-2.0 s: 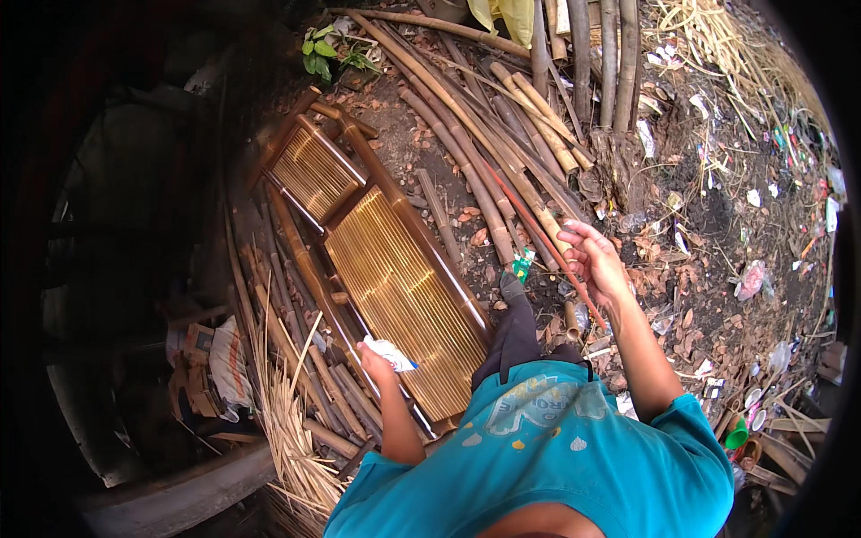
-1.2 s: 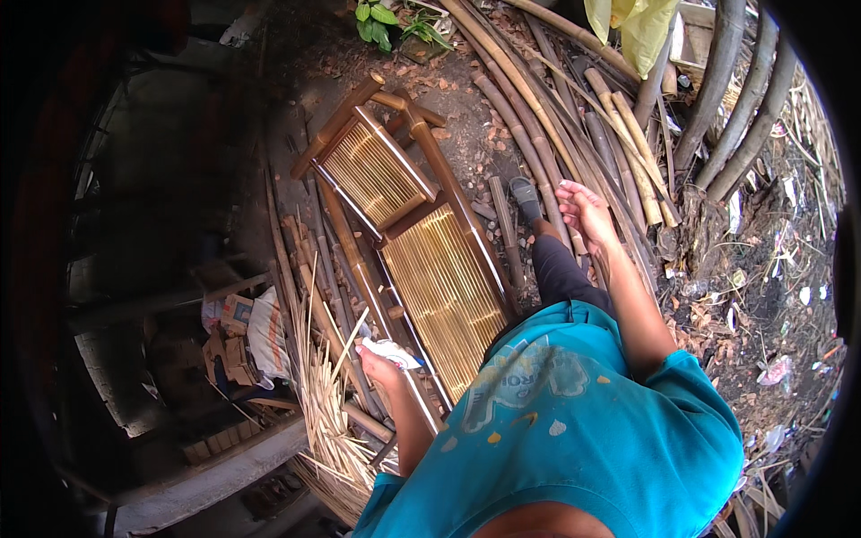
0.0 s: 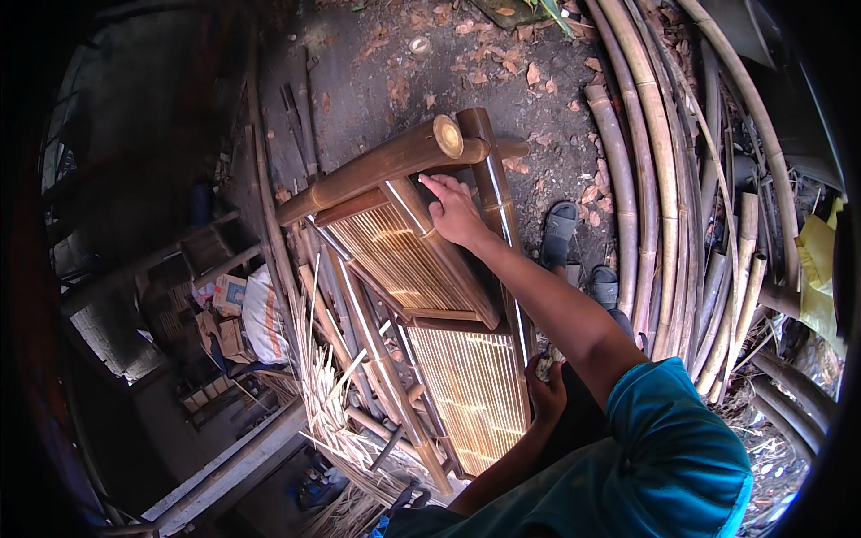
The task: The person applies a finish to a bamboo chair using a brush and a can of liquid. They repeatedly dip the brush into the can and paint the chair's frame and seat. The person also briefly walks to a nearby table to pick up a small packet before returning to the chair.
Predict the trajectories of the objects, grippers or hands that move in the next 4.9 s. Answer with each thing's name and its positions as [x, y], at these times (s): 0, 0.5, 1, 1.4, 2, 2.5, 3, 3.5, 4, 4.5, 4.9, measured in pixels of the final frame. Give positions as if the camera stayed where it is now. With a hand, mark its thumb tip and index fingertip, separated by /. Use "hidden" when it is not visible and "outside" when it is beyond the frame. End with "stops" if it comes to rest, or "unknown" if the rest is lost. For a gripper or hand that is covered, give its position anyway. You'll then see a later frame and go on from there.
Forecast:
small white printed packet: [546, 364] [544, 364] [539, 364] [538, 364] [534, 364] [532, 364] stops
left hand: [558, 365]/[536, 355] [557, 363]/[536, 353] [554, 362]/[534, 352] [549, 362]/[532, 352] [545, 363]/[529, 352] [541, 364]/[526, 352] stops
right hand: [436, 203]/[424, 177] [425, 202]/[414, 176] [425, 206]/[414, 181] [430, 204]/[418, 184] [431, 205]/[417, 186] [428, 199]/[413, 182] [433, 201]/[417, 186] [442, 216]/[425, 199] stops

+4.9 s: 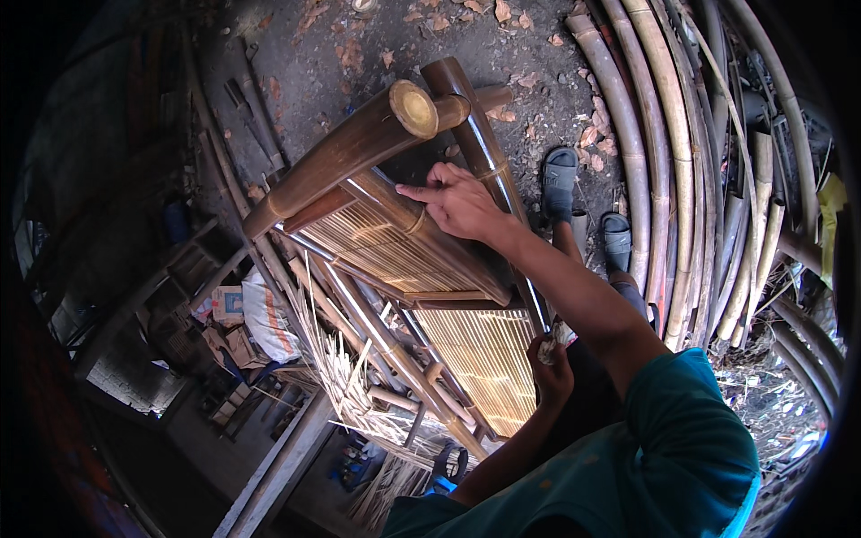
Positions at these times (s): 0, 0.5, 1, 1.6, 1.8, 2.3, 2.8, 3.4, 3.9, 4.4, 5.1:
right hand: [434, 202]/[405, 189] [418, 187]/[385, 170] [412, 182]/[383, 170] [423, 192]/[397, 180] [423, 193]/[395, 181] [417, 202]/[408, 195] [424, 211]/[413, 200] [436, 218]/[415, 199] [443, 219]/[428, 202] [413, 200]/[395, 182] [411, 209]/[402, 195]

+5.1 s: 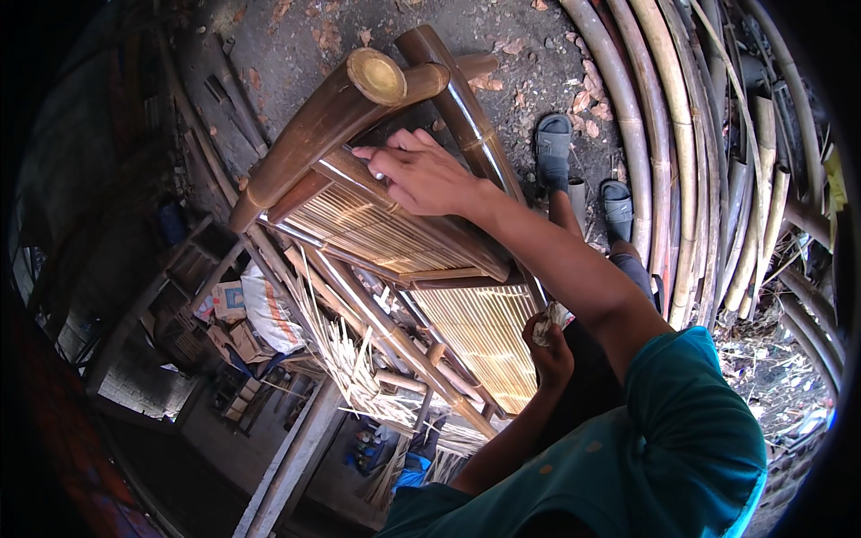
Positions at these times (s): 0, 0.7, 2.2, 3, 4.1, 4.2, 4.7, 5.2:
small white printed packet: [548, 327] [551, 323] [536, 211] hidden [741, 515] [723, 518] outside [631, 520]
left hand: [556, 328]/[536, 316] [559, 324]/[541, 312] [482, 240]/[402, 151] unknown
right hand: [392, 185]/[381, 171] [441, 175]/[430, 164] unknown

